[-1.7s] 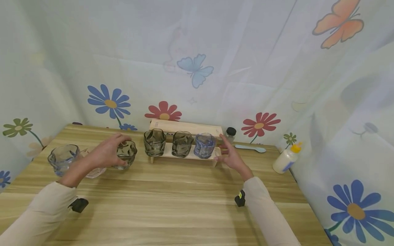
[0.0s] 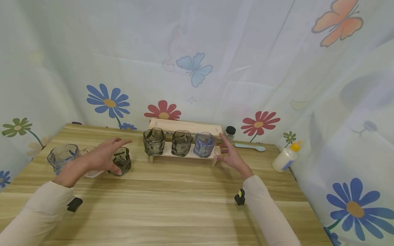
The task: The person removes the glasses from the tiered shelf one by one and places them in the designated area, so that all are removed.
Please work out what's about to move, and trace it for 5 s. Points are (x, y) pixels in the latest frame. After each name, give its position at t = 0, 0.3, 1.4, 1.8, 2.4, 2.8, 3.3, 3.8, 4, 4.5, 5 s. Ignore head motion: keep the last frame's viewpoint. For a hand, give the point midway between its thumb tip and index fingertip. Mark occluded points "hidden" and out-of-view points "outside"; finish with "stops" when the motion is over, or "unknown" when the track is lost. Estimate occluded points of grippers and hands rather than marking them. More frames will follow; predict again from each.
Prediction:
smoky gray glass: (154, 141) (154, 141) (154, 141) (156, 142) (156, 142) (156, 143) (156, 145) (157, 149) (157, 153) (152, 166) (145, 175)
left hand: (126, 155) (131, 145) (157, 137) (158, 135) (158, 134) (158, 136) (159, 139) (161, 144) (160, 148) (156, 161) (150, 171)

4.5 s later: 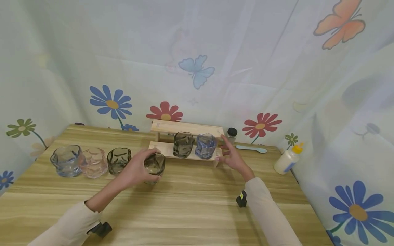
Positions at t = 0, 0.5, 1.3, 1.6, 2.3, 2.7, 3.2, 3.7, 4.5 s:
smoky gray glass: (154, 167) (147, 176) (130, 185) (119, 186) (91, 188) (75, 187) (61, 185) (55, 182) (52, 181)
left hand: (158, 162) (152, 172) (136, 181) (128, 183) (98, 181) (80, 177) (64, 173) (58, 172) (53, 170)

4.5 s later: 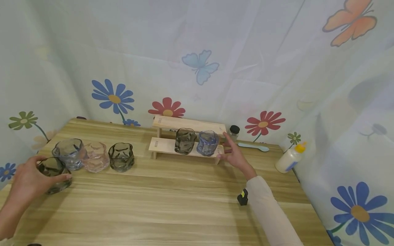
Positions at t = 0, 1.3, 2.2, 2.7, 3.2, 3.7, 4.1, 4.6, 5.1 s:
left hand: (55, 164) (90, 150) (148, 150) (166, 148) (176, 144) (184, 140) (186, 138) stops

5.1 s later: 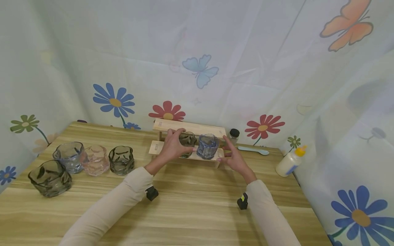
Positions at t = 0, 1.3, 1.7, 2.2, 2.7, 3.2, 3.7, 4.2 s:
smoky gray glass: (187, 145) (184, 147) (183, 149) (181, 154) (177, 158) (169, 169) (155, 174) (143, 175)
left hand: (187, 138) (186, 143) (185, 146) (184, 150) (180, 156) (172, 165) (160, 170) (149, 171)

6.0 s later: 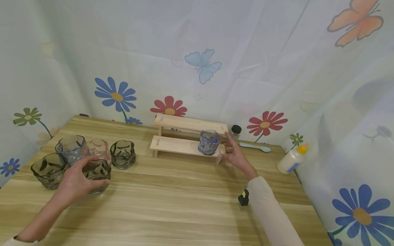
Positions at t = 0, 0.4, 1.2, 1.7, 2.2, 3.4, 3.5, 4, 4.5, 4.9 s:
smoky gray glass: (97, 176) (93, 176) (90, 177) (90, 177) (88, 175) (83, 175) stops
left hand: (105, 167) (100, 167) (97, 168) (97, 163) (95, 162) (109, 157) (117, 156) (150, 152) (176, 145) (190, 142)

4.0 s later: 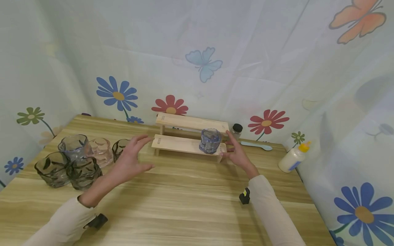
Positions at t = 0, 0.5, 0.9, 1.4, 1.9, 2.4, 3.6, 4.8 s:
left hand: (152, 151) (177, 144) (192, 141) (203, 138) (210, 138) (211, 138) (210, 140) (208, 144)

